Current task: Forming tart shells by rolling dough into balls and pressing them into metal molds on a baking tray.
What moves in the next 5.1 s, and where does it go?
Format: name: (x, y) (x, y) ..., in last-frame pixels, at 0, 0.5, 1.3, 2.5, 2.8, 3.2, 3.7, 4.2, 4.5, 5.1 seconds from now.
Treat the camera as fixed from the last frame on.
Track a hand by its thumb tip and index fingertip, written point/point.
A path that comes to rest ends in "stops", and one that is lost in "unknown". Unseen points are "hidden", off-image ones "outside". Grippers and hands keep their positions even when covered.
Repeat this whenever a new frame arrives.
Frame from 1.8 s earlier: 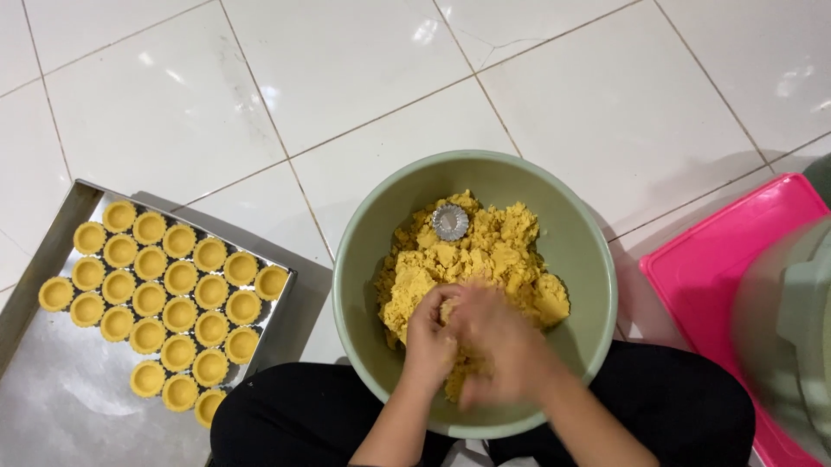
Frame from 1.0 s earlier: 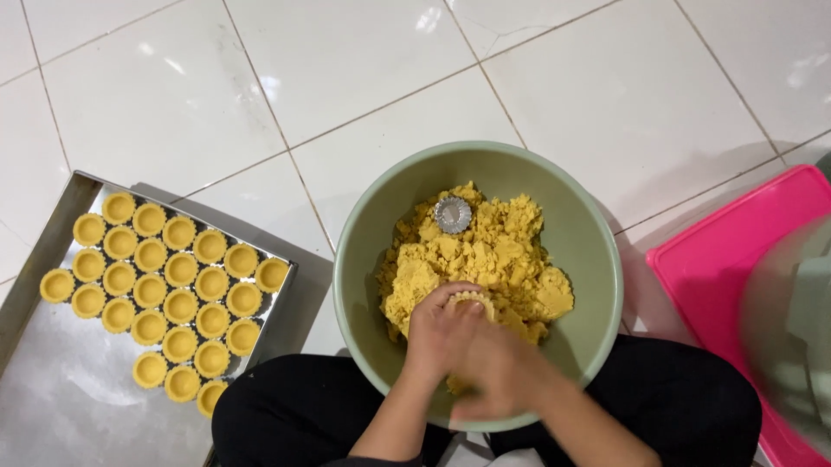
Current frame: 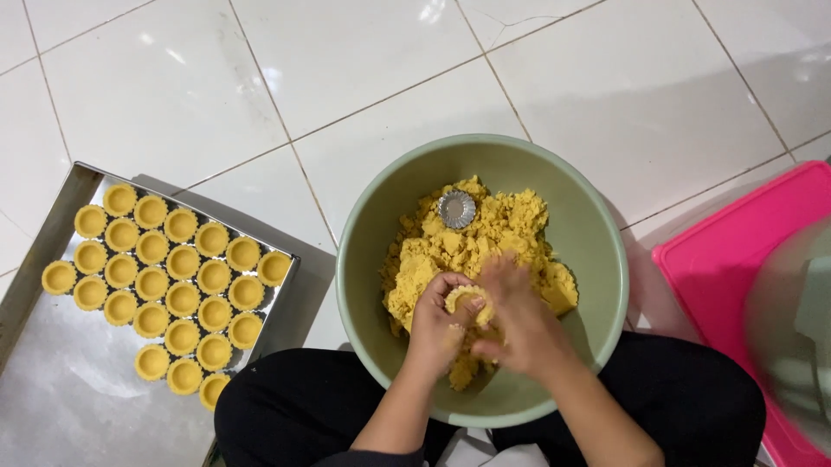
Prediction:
fluted metal tart mold lined with dough: (467, 306) (461, 301) (459, 297) (483, 296) (482, 299) (484, 300) (482, 305) (483, 307) (484, 306) (477, 317)
left hand: (477, 301)/(473, 288) (469, 293)/(463, 280) (465, 295)/(462, 274) (474, 306)/(477, 269) (468, 320)/(486, 275) (467, 319)/(481, 267) (465, 320)/(481, 274) (466, 322)/(483, 277) (471, 320)/(480, 274) (475, 319)/(478, 289)
right hand: (485, 345)/(489, 262) (487, 350)/(495, 270) (450, 434)/(427, 368) (481, 296)/(483, 280) (478, 304)/(482, 283) (481, 301)/(486, 293) (480, 301)/(482, 284) (480, 303)/(487, 288) (482, 304)/(486, 289) (474, 313)/(480, 300)

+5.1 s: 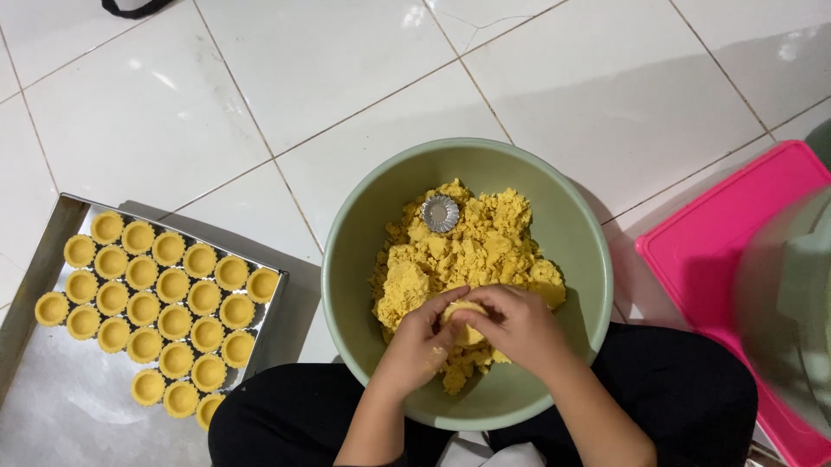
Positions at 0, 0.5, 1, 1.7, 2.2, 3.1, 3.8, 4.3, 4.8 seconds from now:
fluted metal tart mold lined with dough: (465, 320) (479, 331) (485, 329) (479, 337) (476, 348) (469, 343) (474, 332) stops
left hand: (462, 323)/(465, 292) (428, 301)/(477, 276) (457, 297)/(488, 266) (450, 309)/(488, 275) (468, 324)/(487, 345) (457, 309)/(489, 327) (435, 297)/(487, 279) (410, 295)/(488, 309) (414, 295)/(481, 310)
right hand: (461, 317)/(467, 303) (547, 304)/(518, 266) (488, 373)/(512, 244) (460, 326)/(450, 278) (467, 377)/(459, 274) (445, 366)/(442, 274) (481, 349)/(459, 294) (466, 329)/(465, 308) (473, 321)/(469, 298)

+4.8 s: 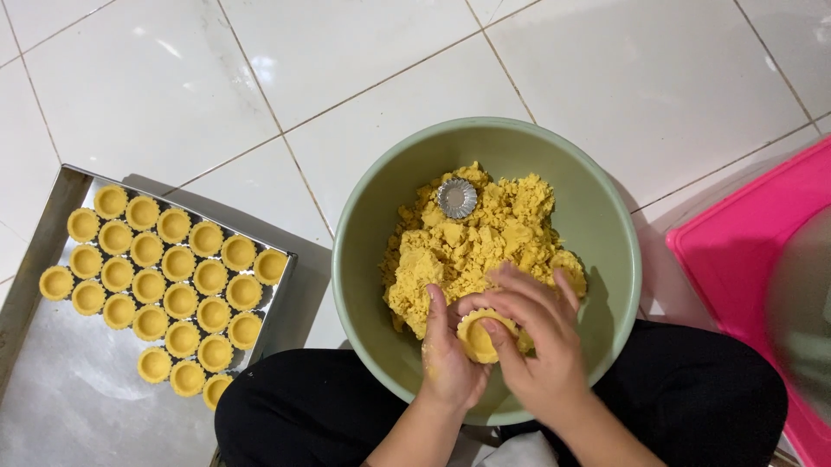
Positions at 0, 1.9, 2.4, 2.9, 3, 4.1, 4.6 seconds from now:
fluted metal tart mold lined with dough: (486, 336) (343, 238) (91, 430) stops
piece of yellow dough: hidden hidden hidden hidden hidden (428, 344) (510, 348)
left hand: (427, 292)/(499, 310) (326, 250)/(317, 228) (301, 237)/(302, 216) (113, 337)/(95, 301) (80, 380)/(63, 337) (452, 321)/(455, 352) (435, 360)/(429, 304)

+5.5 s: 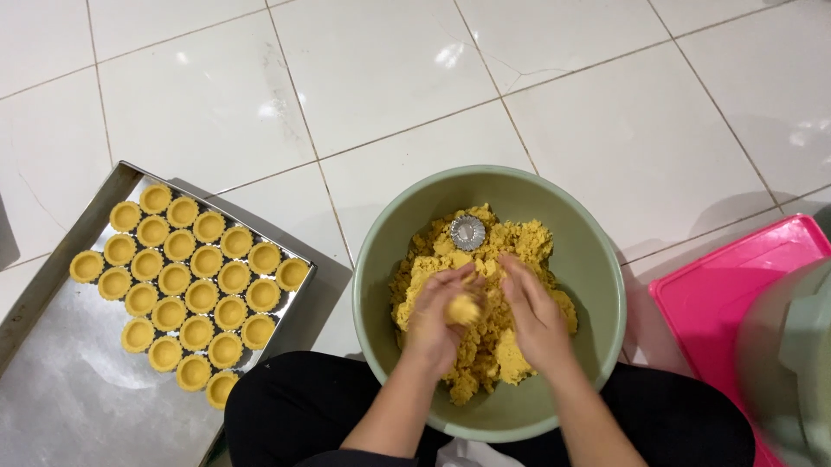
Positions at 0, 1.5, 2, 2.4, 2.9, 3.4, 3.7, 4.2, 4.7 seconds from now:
fluted metal tart mold: (467, 232) (471, 236) (479, 302) (485, 298) (484, 308) (477, 309) (487, 310) stops
piece of yellow dough: (462, 310) hidden (536, 295) (486, 300) (483, 306) (476, 307) (486, 309) stops
left hand: (460, 282)/(462, 277) (417, 274)/(431, 262) (472, 309)/(484, 283) (486, 313)/(487, 278) (479, 320)/(480, 284) (470, 315)/(480, 291) (478, 314)/(477, 296) (475, 311)/(478, 284) (486, 313)/(487, 290)
right hand: (504, 288)/(492, 261) (489, 237)/(493, 229) (533, 317)/(548, 281) (496, 322)/(507, 268) (492, 316)/(490, 286) (481, 317)/(477, 287) (488, 311)/(491, 289) (488, 310)/(489, 286) (495, 305)/(500, 288)

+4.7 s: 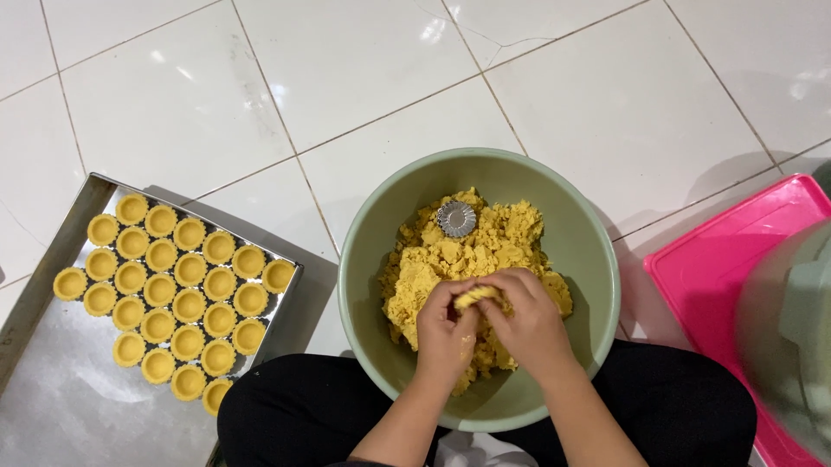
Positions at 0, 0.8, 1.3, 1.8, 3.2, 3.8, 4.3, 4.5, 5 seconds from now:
fluted metal tart mold: (479, 301) (479, 306) (482, 300) (483, 302) (462, 306) (471, 309) stops
piece of yellow dough: (479, 298) (479, 304) (482, 298) (483, 300) (462, 304) (471, 307) stops
right hand: (486, 299)/(489, 281) (490, 294)/(487, 280) (489, 300)/(493, 284) (486, 296)/(489, 281) (476, 375)/(477, 288) (457, 409)/(448, 317) (461, 400)/(450, 323) (453, 409)/(445, 353) (459, 413)/(443, 325)

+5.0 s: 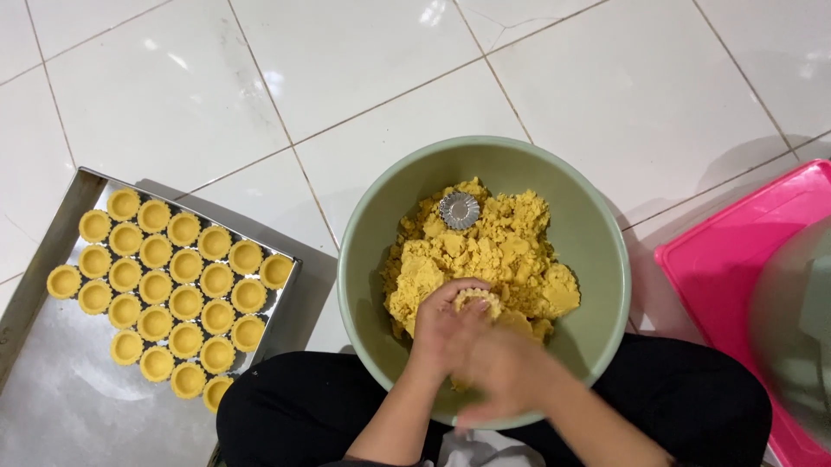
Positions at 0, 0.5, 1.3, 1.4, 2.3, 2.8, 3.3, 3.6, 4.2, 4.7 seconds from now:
fluted metal tart mold: (476, 307) (475, 308) (472, 309) (475, 304) (462, 296) (463, 298) (463, 299) (487, 298) stops
piece of yellow dough: (476, 305) (475, 306) (472, 308) (475, 303) (462, 294) (463, 297) (463, 296) (487, 295) stops
left hand: (482, 305)/(481, 279) (483, 308)/(481, 286) (482, 304)/(479, 285) (481, 306)/(482, 281) (473, 295)/(461, 277) (470, 299)/(465, 273) (474, 301)/(468, 276) (481, 301)/(480, 280) (481, 312)/(482, 267) (482, 315)/(476, 266)
right hand: (464, 414)/(446, 324) (463, 407)/(453, 322) (474, 379)/(482, 297) (459, 411)/(451, 345) (466, 383)/(477, 300) (459, 406)/(448, 341) (468, 396)/(469, 312) (491, 290)/(490, 277) (491, 297)/(490, 286) (486, 302)/(490, 290)

